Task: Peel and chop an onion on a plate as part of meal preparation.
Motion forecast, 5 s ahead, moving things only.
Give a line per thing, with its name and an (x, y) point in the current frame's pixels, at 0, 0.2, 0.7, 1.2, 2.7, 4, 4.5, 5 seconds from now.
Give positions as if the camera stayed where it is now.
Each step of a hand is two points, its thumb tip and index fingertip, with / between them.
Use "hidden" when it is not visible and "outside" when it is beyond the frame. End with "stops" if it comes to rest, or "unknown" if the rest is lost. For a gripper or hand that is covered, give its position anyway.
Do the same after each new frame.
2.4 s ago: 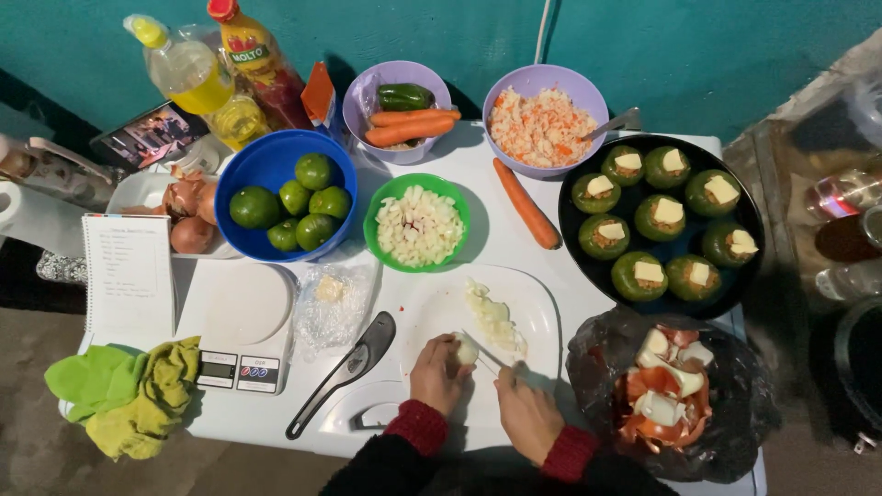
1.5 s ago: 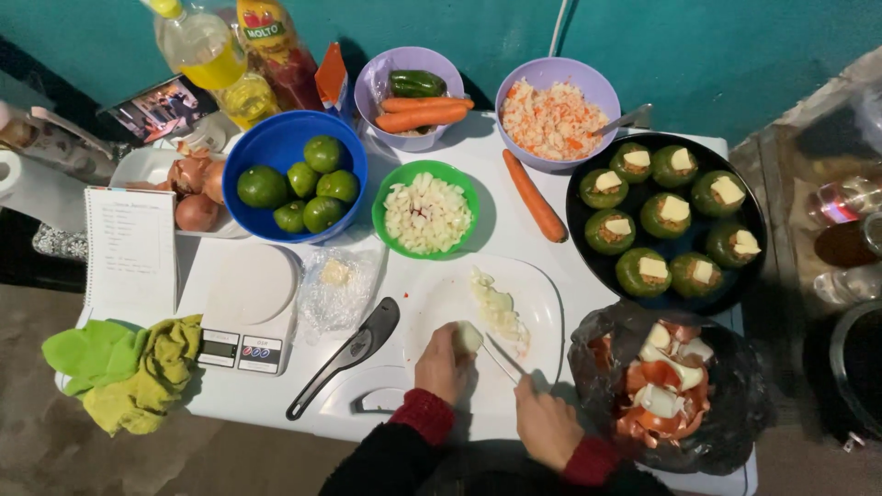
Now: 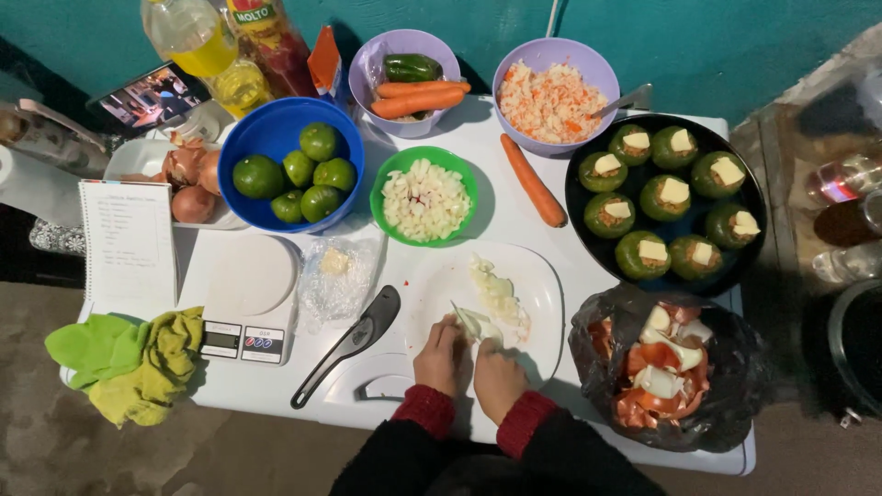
small kitchen knife with black handle: (474, 338) (492, 364) (476, 342) (492, 369) (511, 319) (457, 301) (446, 294) (455, 300)
peeled onion piece: (471, 325) (473, 326) (470, 325) (466, 326) (478, 329) (466, 342) stops
left hand: (466, 342)/(460, 331) (460, 340)/(457, 331) (457, 343)/(456, 330) (456, 340)/(449, 333) (450, 341)/(471, 318) (457, 359)/(460, 326) stops
right hand: (487, 363)/(494, 351) (509, 398)/(515, 382) (485, 370)/(493, 350) (506, 405)/(517, 390) (491, 351)/(511, 350) (473, 315)/(478, 301) (463, 316)/(472, 305) (468, 320)/(471, 311)

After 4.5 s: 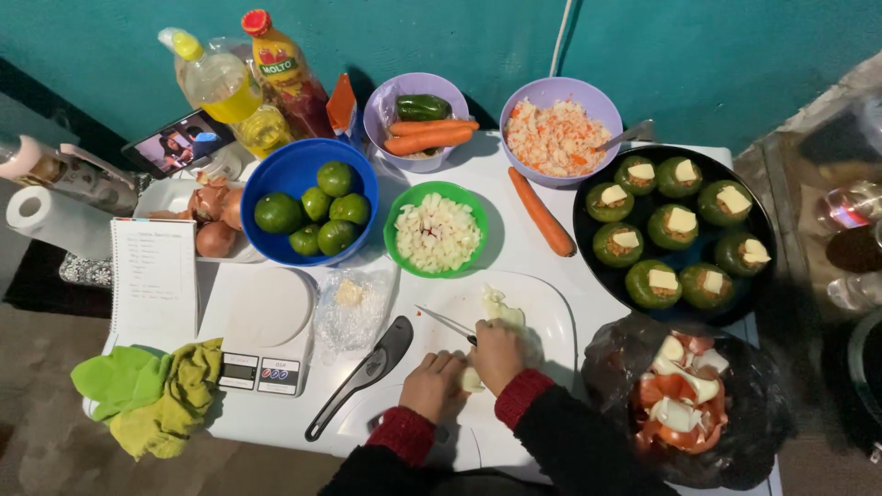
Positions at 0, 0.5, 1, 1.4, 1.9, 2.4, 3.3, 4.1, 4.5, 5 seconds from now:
small kitchen knife with black handle: (455, 327) (463, 332) (471, 328) (504, 350) (507, 353) (501, 351) (495, 359) (509, 366) (500, 365) (481, 346)
peeled onion piece: (471, 378) (472, 377) (474, 374) (476, 356) (487, 347) (485, 342) (482, 345) stops
left hand: (464, 396)/(464, 364) (465, 396)/(465, 364) (468, 396)/(474, 354) (469, 376)/(464, 337) (494, 372)/(479, 329) (485, 358)/(475, 329) (485, 362)/(470, 334) (489, 359)/(468, 338) stops
right hand: (472, 349)/(481, 337) (476, 352)/(480, 344) (477, 350)/(479, 345) (512, 374)/(510, 344) (519, 391)/(517, 353) (513, 389)/(504, 356) (515, 398)/(498, 359) (539, 419)/(518, 375) (503, 393)/(513, 388) (499, 375)/(505, 373)

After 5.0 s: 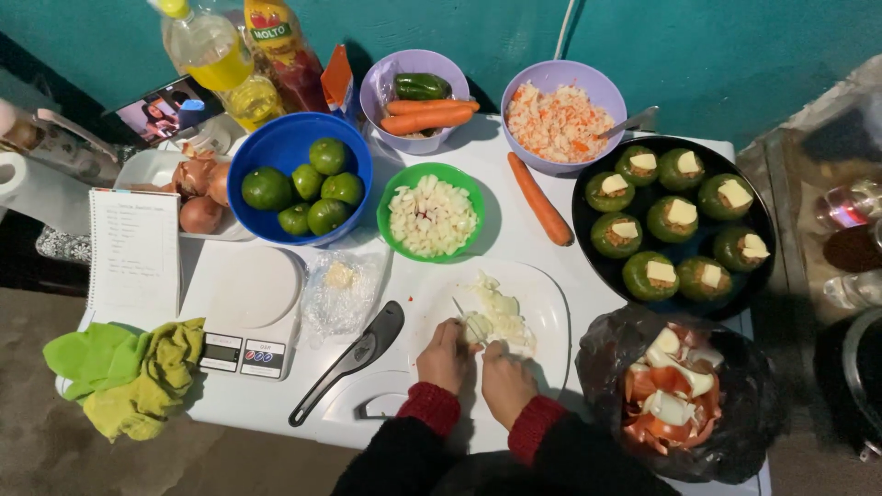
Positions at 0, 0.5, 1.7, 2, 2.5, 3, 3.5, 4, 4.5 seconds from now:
small kitchen knife with black handle: (475, 333) (505, 365) (515, 383) (485, 351) (470, 339) (479, 347) (486, 357) (501, 375) (526, 382)
left hand: (478, 345)/(460, 328) (480, 346)/(459, 327) (477, 348)/(457, 327) (477, 349)/(457, 334) (472, 342)/(458, 335) (469, 342)/(459, 332) (467, 344)/(460, 333) (466, 347)/(464, 331) (450, 355)/(450, 342)
right hand: (493, 363)/(499, 361) (508, 392)/(523, 394) (525, 411)/(537, 408) (490, 381)/(503, 375) (488, 372)/(494, 367) (500, 383)/(505, 373) (494, 381)/(509, 381) (514, 403)/(526, 406) (536, 412)/(546, 414)

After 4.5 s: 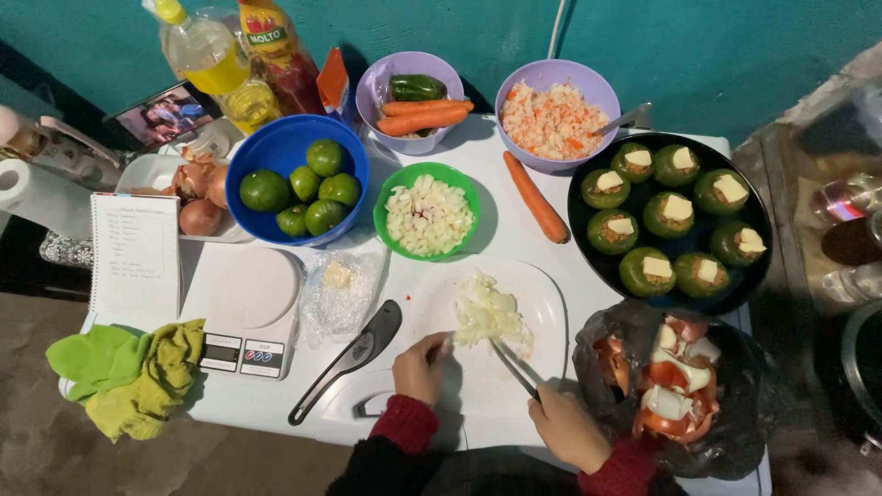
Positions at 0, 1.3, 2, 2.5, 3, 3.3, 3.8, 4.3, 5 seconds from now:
small kitchen knife with black handle: (518, 372) (552, 336) (372, 259) (394, 221) (389, 220) (397, 223) (424, 244) (430, 220) (420, 214)
white square plate: (487, 331) (456, 338) (388, 255) (379, 253) (370, 253) (363, 254) (354, 249) (353, 256) (356, 258)
pile of chopped onion: (487, 311) (452, 311) (369, 215) (389, 184) (396, 188) (400, 183) (391, 190) (410, 181) (410, 181)
left hand: (443, 347)/(443, 335) (395, 380)/(378, 349) (330, 299)/(310, 254) (319, 294)/(303, 249) (311, 293)/(294, 243) (302, 285)/(289, 239) (286, 281)/(274, 232) (286, 282)/(278, 235) (290, 287)/(279, 233)
right hand: (529, 401)/(539, 403) (546, 375)/(568, 346) (396, 289)/(378, 266) (413, 251)/(402, 229) (400, 250)/(395, 230) (411, 256)/(405, 237) (459, 264)/(438, 248) (455, 245)/(439, 225) (441, 235)/(427, 217)

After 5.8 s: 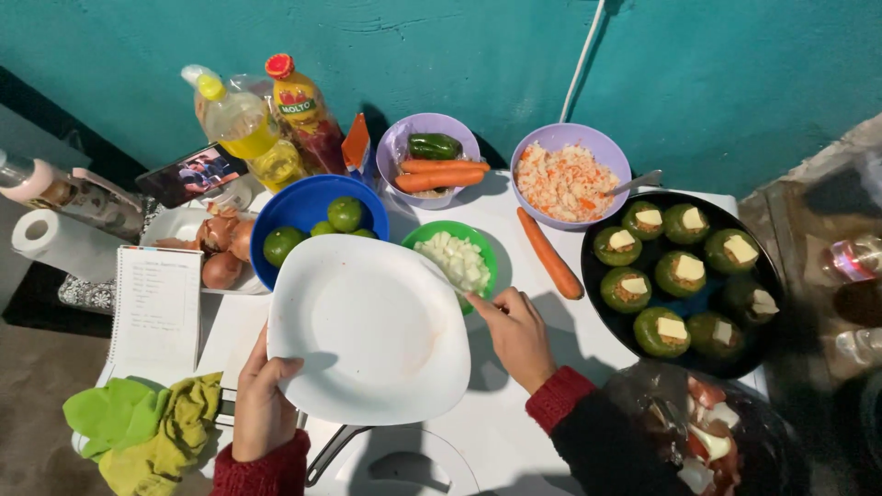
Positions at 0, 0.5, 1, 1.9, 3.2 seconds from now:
small kitchen knife with black handle: (458, 291) (468, 292) (462, 293) (558, 357) (503, 392)
white square plate: (368, 329) (330, 336) (318, 362) (510, 391) (498, 401)
left hand: (292, 367)/(288, 309) (258, 382)/(242, 327) (240, 412)/(225, 360) (448, 437)/(432, 374) (211, 406)/(181, 389)
right hand: (489, 315)/(468, 291) (492, 319)/(479, 297) (480, 322)/(484, 311) (564, 385)/(572, 372) (516, 413)/(527, 389)

